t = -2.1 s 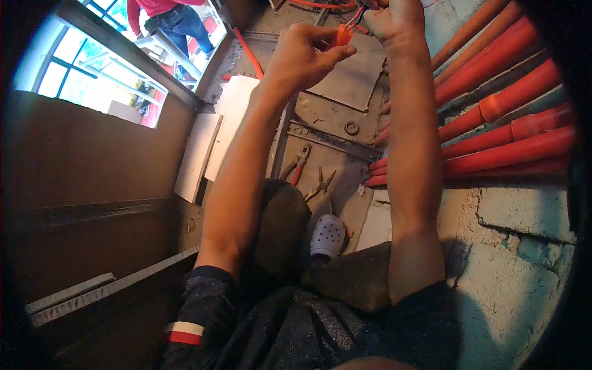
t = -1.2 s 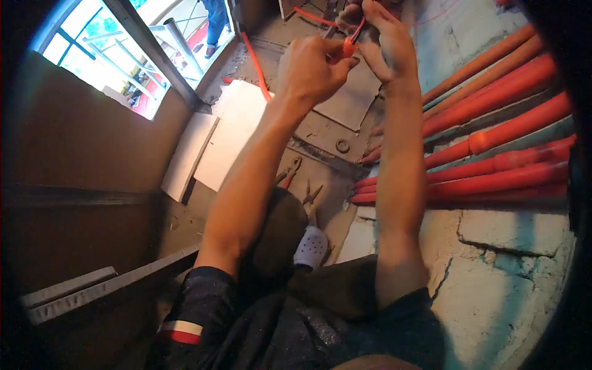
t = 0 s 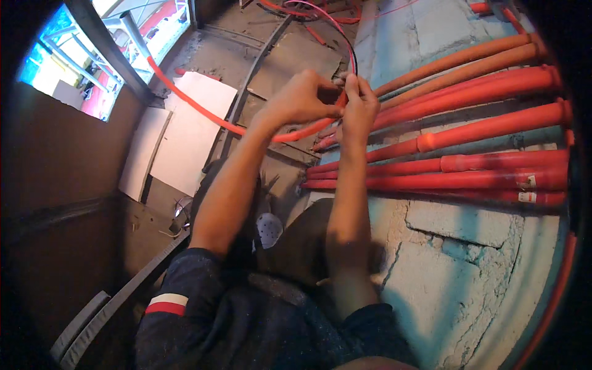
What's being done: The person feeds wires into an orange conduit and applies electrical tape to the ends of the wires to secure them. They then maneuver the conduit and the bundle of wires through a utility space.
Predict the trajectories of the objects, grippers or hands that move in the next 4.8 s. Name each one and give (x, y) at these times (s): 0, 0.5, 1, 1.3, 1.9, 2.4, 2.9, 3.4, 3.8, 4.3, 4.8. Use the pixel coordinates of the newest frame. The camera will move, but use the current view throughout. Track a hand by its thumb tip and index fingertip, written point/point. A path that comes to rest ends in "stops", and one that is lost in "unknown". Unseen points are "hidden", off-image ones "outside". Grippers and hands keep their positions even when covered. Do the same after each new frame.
orange flexible corrugated conduit: (231, 128) (226, 137) (217, 137) (249, 163) (250, 166) (252, 161) (250, 159) (259, 165) (249, 147) (250, 155) (264, 174)
red and black wire bundle: (350, 46) (325, 82) (318, 44) (286, 49) (281, 53) (294, 59) (286, 30) (298, 33) (271, 32) (262, 6) (261, 12)
left hand: (336, 97)/(328, 93) (296, 24)/(319, 29) (328, 52)/(335, 58) (254, 22)/(281, 23) (258, 25)/(276, 35) (262, 27)/(303, 37) (239, 21)/(291, 30) (277, 32)/(281, 60) (257, 22)/(275, 39) (254, 14)/(263, 50) (253, 17)/(264, 53)
right hand: (350, 72)/(341, 72) (324, 90)/(330, 77) (321, 75)/(317, 69) (303, 79)/(300, 74) (319, 91)/(314, 88) (319, 99)/(316, 92) (306, 103)/(305, 97) (292, 108)/(289, 101) (292, 118)/(293, 110) (284, 116)/(282, 110) (291, 118)/(284, 114)

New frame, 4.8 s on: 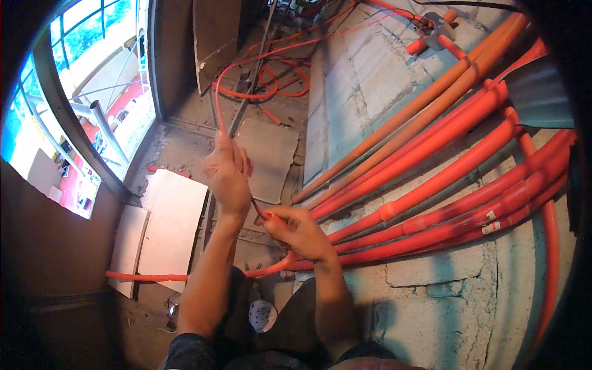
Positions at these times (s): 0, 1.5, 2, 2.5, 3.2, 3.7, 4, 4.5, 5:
orange flexible corrugated conduit: (250, 274) (250, 253) (228, 260) (202, 260) (214, 278) (177, 288) (156, 298) (157, 305) (173, 310)
red and black wire bundle: (221, 125) (267, 148) (250, 168) (226, 121) (250, 132) (264, 124) (284, 155) (281, 153) (299, 149)
left hand: (215, 131)/(230, 166) (251, 100)/(255, 111) (232, 84)/(230, 98) outside/(209, 26) (237, 111)/(241, 128) (248, 203)/(235, 185) (228, 206)/(218, 195) (242, 216)/(237, 207) (254, 226)/(249, 214)
right hand: (264, 221)/(257, 217) (278, 196)/(274, 189) (259, 200)/(255, 191) (270, 183)/(252, 184) (244, 183)/(234, 176) (260, 129)/(249, 134) (287, 138)/(281, 149) (297, 143)/(292, 168) (297, 143)/(294, 169)

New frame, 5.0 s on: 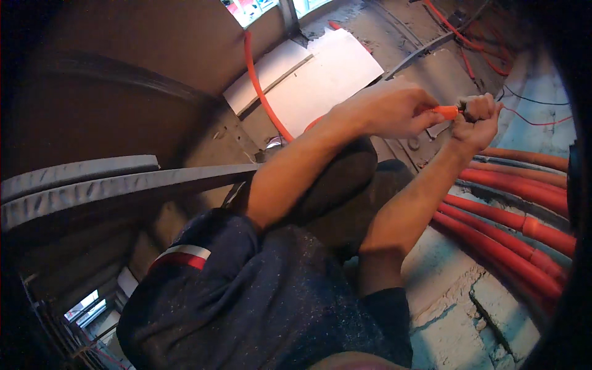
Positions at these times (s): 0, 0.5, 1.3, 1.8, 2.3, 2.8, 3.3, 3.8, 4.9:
orange flexible corrugated conduit: (288, 137) (285, 137) (256, 124) (302, 129) (285, 128) (375, 118) (362, 134) (349, 136) (380, 125)
red and black wire bundle: (503, 105) (506, 111) (511, 105) (508, 96) (505, 98) (514, 125) (441, 108) (504, 120) (486, 89)
left hand: (440, 123)/(436, 112) (443, 119)/(432, 111) (440, 134)/(429, 125) (444, 141)/(427, 135) (436, 135)/(420, 128) (440, 142)/(425, 130) (432, 125)/(418, 117) (428, 139)/(414, 131) (435, 129)/(425, 118)
right hand: (503, 99)/(490, 116) (507, 106)/(492, 121) (515, 102)/(502, 120) (511, 98)/(496, 117) (508, 99)/(490, 119) (516, 122)/(497, 132) (511, 100)/(493, 116) (512, 122)/(499, 126) (492, 86)/(474, 104)

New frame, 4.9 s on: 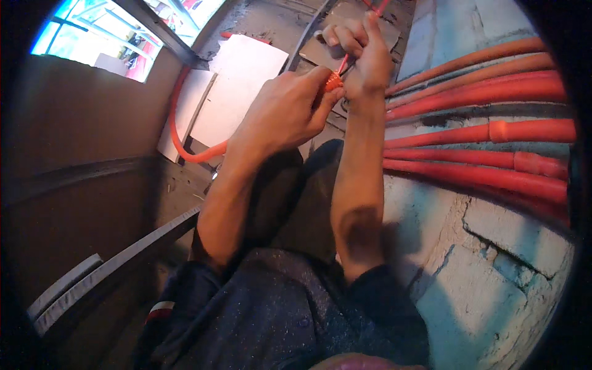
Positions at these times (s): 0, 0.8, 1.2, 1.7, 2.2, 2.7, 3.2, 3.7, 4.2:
orange flexible corrugated conduit: (190, 157) (177, 160) (176, 166) (180, 153) stops
red and black wire bundle: (375, 17) (324, 41) (384, 39) (385, 50) (410, 56) (407, 60) (415, 71) (408, 61) (391, 88)
left hand: (335, 89)/(323, 83) (301, 71)/(291, 70) (288, 102)/(270, 101) (324, 31)/(317, 28) (360, 82)/(354, 69) (363, 78)/(357, 91) (374, 83)/(364, 105) (359, 78)/(354, 96) (360, 104)/(348, 99)
right hand: (380, 10)/(370, 39) (382, 8)/(375, 11) (434, 22)/(435, 29) (427, 14)/(427, 23) (450, 24)/(453, 36) (456, 24)/(456, 36) (463, 26)/(461, 34) (457, 28)/(456, 43) (446, 14)/(442, 21)

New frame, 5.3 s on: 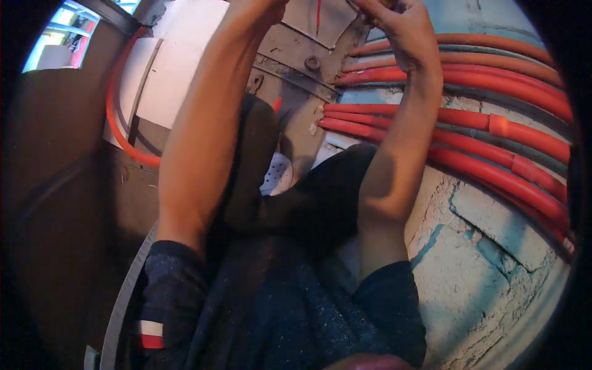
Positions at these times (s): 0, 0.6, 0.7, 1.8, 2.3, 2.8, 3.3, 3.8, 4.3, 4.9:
red and black wire bundle: (319, 13) (321, 10) (319, 7) outside outside outside outside outside (268, 4) hidden
right hand: outside outside/(316, 3) outside/(312, 2) (333, 2)/(314, 7) outside/(310, 11) (318, 6)/(297, 11) (317, 3)/(292, 12) (282, 4)/(288, 1) (268, 10)/(274, 3) (304, 21)/(299, 19)

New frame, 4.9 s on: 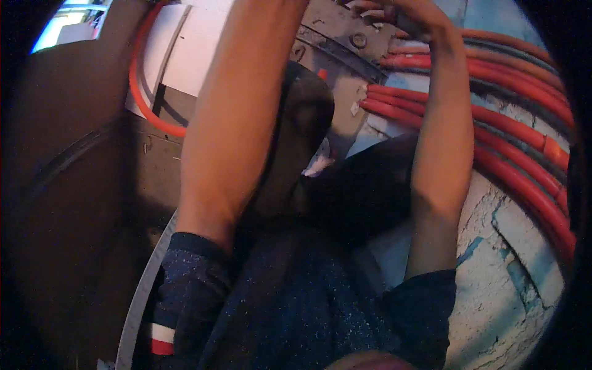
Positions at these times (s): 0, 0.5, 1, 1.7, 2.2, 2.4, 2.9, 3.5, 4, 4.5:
roll of black electrical tape: (358, 40) (360, 1) outside outside outside outside outside outside outside outside
right hand: outside (347, 51)/(352, 44) outside (475, 2)/outside outside outside (463, 1)/outside outside (477, 17)/(469, 11) (439, 4)/(433, 7)

